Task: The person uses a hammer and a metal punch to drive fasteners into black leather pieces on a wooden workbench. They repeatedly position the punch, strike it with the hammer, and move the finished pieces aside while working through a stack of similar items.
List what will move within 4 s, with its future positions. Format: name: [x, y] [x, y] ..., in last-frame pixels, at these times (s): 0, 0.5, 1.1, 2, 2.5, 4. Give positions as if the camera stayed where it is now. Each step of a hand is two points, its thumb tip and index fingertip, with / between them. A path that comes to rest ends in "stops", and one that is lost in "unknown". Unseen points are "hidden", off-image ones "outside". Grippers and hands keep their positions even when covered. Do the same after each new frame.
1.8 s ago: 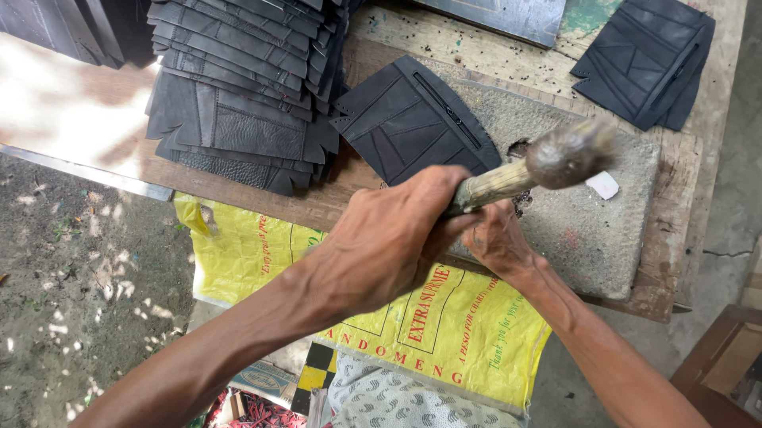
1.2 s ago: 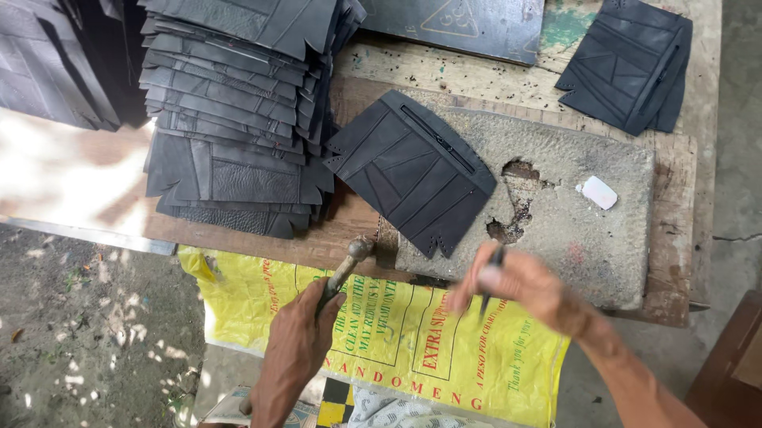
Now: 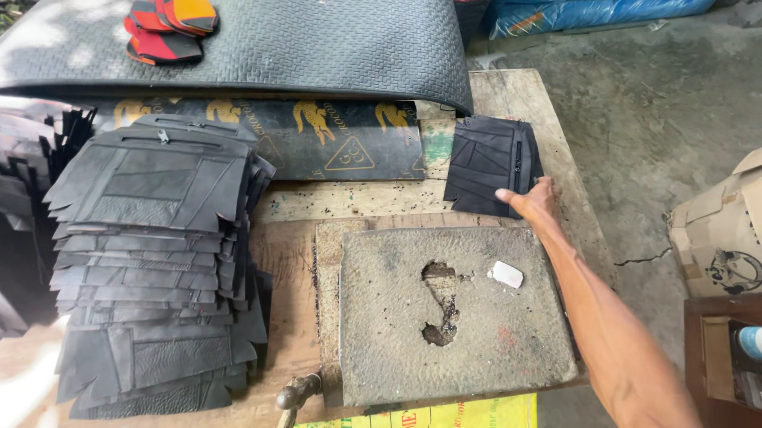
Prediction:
ball-peen hammer with wooden handle: hidden hidden outside outside [317, 322] [288, 341]
thin metal punch: hidden hidden [279, 213] [470, 274] [487, 284] [550, 278]
black patchwork leather panel with zipper: [491, 166] [465, 151] [486, 184] stops
black patchwork leather panel with zipper: [155, 178] [155, 178] [155, 178] [371, 283] [397, 306] [368, 303]
right hand: [499, 194]/[541, 177] [488, 170]/[513, 153] [279, 222]/[282, 213] [463, 267]/[467, 257] [476, 290]/[475, 268] [550, 272]/[560, 258]

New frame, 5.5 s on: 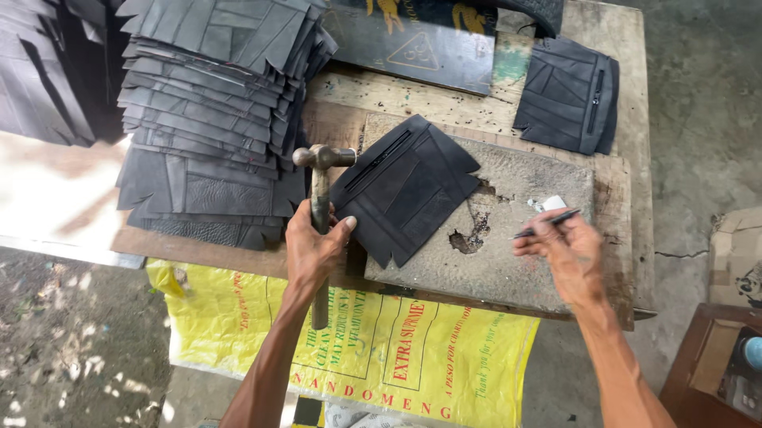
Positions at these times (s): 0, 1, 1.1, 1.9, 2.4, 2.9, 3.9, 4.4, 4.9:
ball-peen hammer with wooden handle: [320, 220] [319, 212] [314, 203] [348, 246] [347, 252] [337, 257] [336, 249] [374, 228] [342, 243]
thin metal punch: [547, 224] [408, 238] [407, 239] [408, 237] [405, 241] [405, 240] stops
left hand: [351, 218]/[331, 214] [346, 205]/[330, 212] [338, 197]/[324, 210] [369, 262]/[350, 240] [370, 267]/[352, 247] [365, 263]/[341, 266] [365, 257]/[339, 256] [388, 249]/[375, 222] [365, 254]/[339, 254]
right hand: [534, 225]/[532, 223] [403, 237]/[403, 240] [402, 240]/[401, 240] [399, 241]/[399, 240] [394, 244]/[409, 249] [396, 245]/[399, 236] [402, 232]/[400, 235] [410, 242]/[398, 229] [410, 222]/[402, 226]

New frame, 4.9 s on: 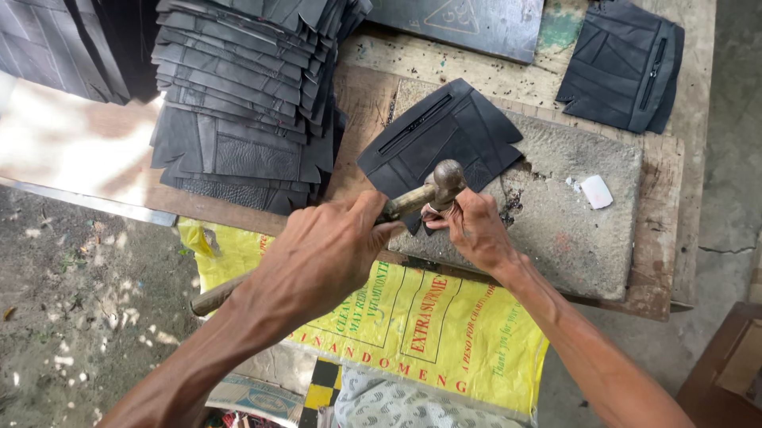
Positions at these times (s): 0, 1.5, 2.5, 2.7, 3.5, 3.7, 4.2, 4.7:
ball-peen hammer with wooden handle: [369, 216] [371, 215] [425, 196] [379, 224] [369, 215] [370, 216] [385, 211] [378, 220]
left hand: [392, 228]/[365, 227] [397, 224]/[367, 225] [437, 219]/[420, 192] [423, 223]/[397, 217] [389, 225]/[364, 223] [394, 227]/[365, 226] [409, 227]/[382, 220] [409, 229]/[376, 230]
right hand: [438, 200]/[429, 204] [436, 198]/[433, 200] [436, 214]/[433, 210] [433, 212]/[430, 208] [446, 208]/[432, 210] [444, 210]/[433, 212] [439, 218]/[435, 218] [438, 217]/[437, 215]

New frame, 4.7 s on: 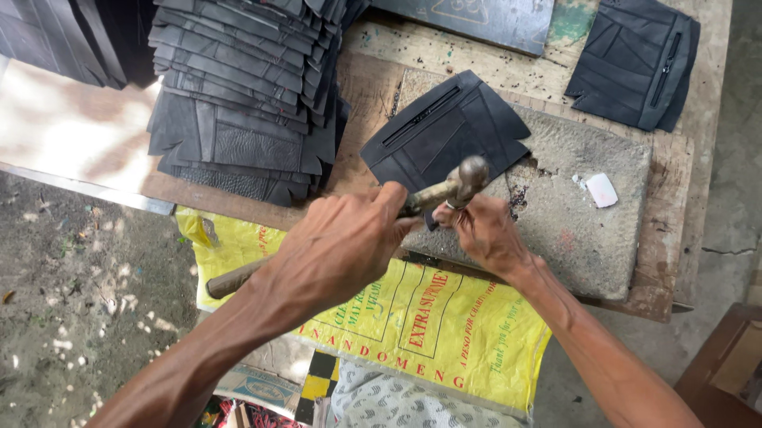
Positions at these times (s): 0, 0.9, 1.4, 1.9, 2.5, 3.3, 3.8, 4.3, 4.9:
ball-peen hammer with wooden handle: [383, 214] [429, 186] [383, 212] [382, 214] [393, 211] [390, 207] [428, 195] [367, 194] [303, 135]
thin metal punch: [451, 208] [450, 210] [450, 211] [450, 212] [451, 210] [451, 209] [497, 171] [546, 131] [508, 218]
black patchwork leather panel with zipper: [445, 139] [445, 139] [445, 139] [445, 139] [445, 139] [445, 139] [445, 139] [445, 139] [382, 153]
left hand: [415, 224]/[381, 225] [446, 211]/[424, 194] [413, 224]/[379, 223] [413, 226]/[380, 221] [430, 216]/[396, 217] [415, 220]/[382, 218] [447, 211]/[421, 204] [382, 205]/[367, 209] [320, 139]/[325, 118]
right hand: [443, 213]/[442, 210] [452, 213]/[450, 206] [452, 202]/[444, 201] [453, 203]/[448, 200] [450, 207]/[445, 205] [454, 198]/[448, 201] [453, 205]/[450, 203] [539, 124]/[542, 114] [505, 214]/[497, 215]

